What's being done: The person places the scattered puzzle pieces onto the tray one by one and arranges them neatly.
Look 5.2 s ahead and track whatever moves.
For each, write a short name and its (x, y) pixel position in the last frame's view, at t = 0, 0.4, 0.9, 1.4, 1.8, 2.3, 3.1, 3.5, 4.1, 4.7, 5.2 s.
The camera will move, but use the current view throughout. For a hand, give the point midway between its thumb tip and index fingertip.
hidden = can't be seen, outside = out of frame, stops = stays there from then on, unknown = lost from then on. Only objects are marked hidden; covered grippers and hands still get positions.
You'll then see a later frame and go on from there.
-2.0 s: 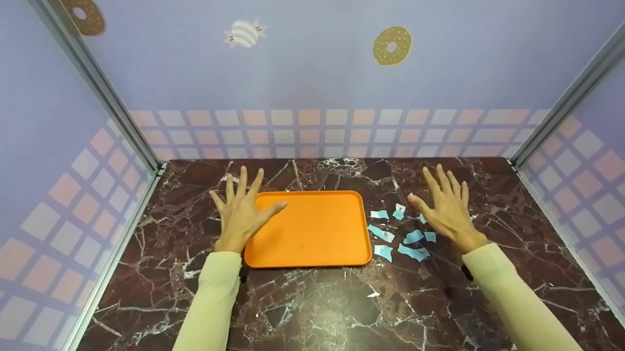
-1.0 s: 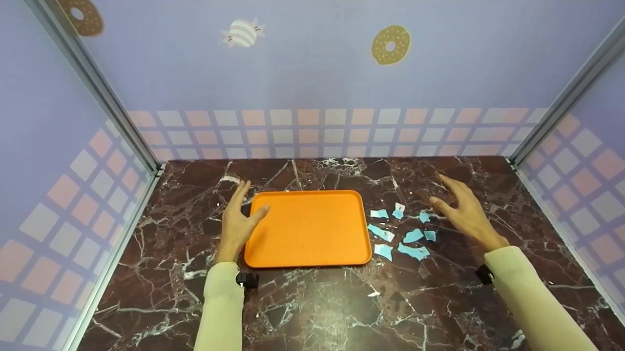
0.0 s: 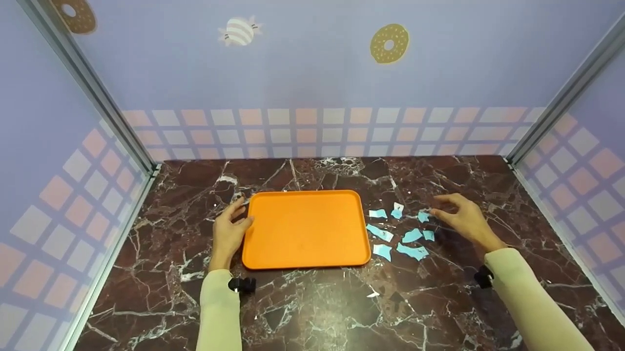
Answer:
light blue paper piece: (412, 235) (412, 235) (412, 235) (412, 235) (412, 235) (408, 234) (406, 230) (404, 224) (387, 219) (361, 222) (335, 226)
right hand: (429, 201) (422, 209) (416, 221) (413, 226) (411, 229) (409, 231) (410, 229) (406, 223) (389, 219) (364, 222) (339, 224)

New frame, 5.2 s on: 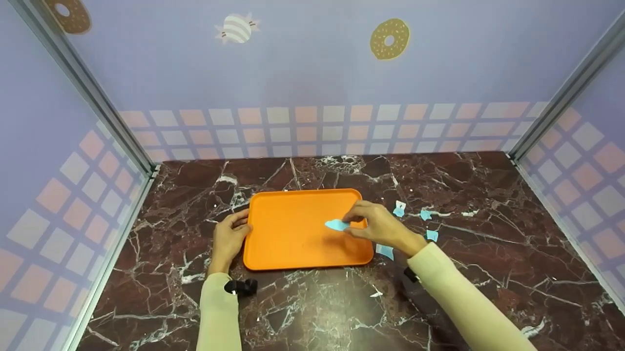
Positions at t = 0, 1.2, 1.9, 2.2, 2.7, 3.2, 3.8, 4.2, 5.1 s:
light blue paper piece: (337, 225) (292, 244) (272, 252) (267, 255) (262, 258) stops
right hand: (340, 223) (296, 242) (276, 248) (271, 250) (266, 253) (264, 254) (267, 253) (275, 244) (335, 222)

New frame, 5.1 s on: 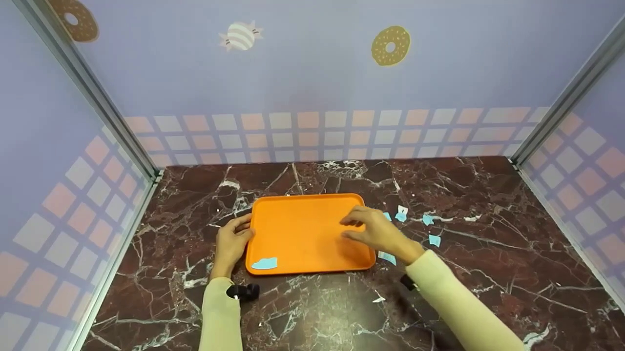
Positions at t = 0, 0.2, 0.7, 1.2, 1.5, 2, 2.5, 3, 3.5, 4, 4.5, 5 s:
long blue and white printed paper piece: (383, 236) (383, 236) (383, 236) (383, 236) (383, 236) (384, 236) (386, 233) (384, 227) (373, 226) (353, 227) (336, 231) (323, 238)
right hand: (337, 227) (350, 224) (376, 226) (385, 231) (385, 234) (387, 234) (392, 233) (388, 228) (377, 227) (357, 226) (341, 230) (330, 235)

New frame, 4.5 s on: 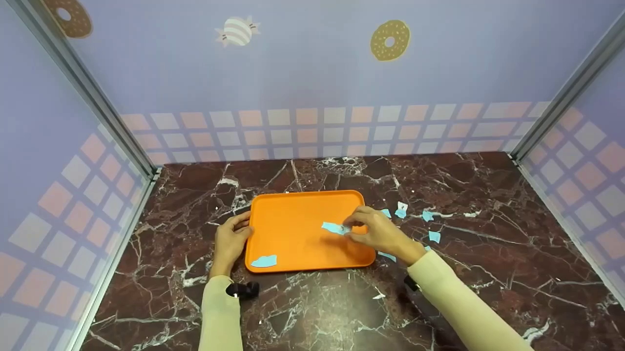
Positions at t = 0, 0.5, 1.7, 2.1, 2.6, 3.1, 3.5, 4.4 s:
long blue and white printed paper piece: (336, 228) (323, 235) (301, 252) (297, 257) stops
right hand: (341, 227) (329, 232) (306, 247) (301, 252) (299, 254) (298, 255) (298, 255) (311, 241)

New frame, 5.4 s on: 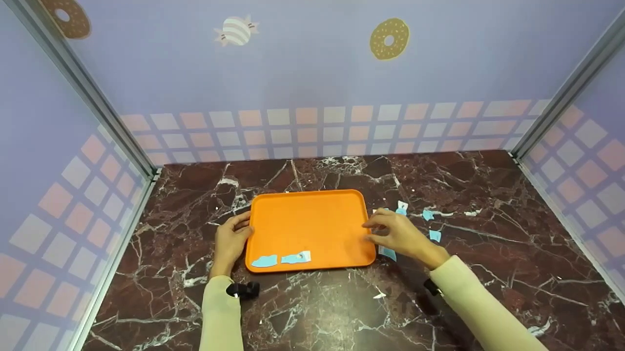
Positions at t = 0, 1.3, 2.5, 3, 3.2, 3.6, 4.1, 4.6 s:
short blue paper piece with white edge: (387, 253) (387, 253) (387, 248) (388, 245) (388, 244) (384, 240) (372, 237) (358, 239)
right hand: (360, 229) (385, 243) (390, 246) (392, 243) (390, 241) (384, 238) (373, 235) (360, 237)

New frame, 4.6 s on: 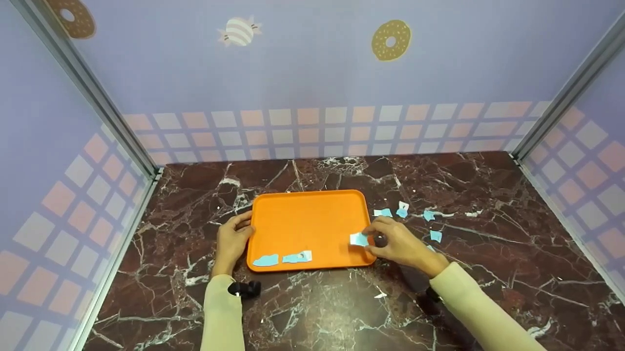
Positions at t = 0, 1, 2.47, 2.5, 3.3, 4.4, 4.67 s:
short blue paper piece with white edge: (359, 239) (330, 250) (324, 254) stops
right hand: (361, 237) (331, 248) (325, 251) (325, 251) (326, 251) (359, 235) (370, 235)

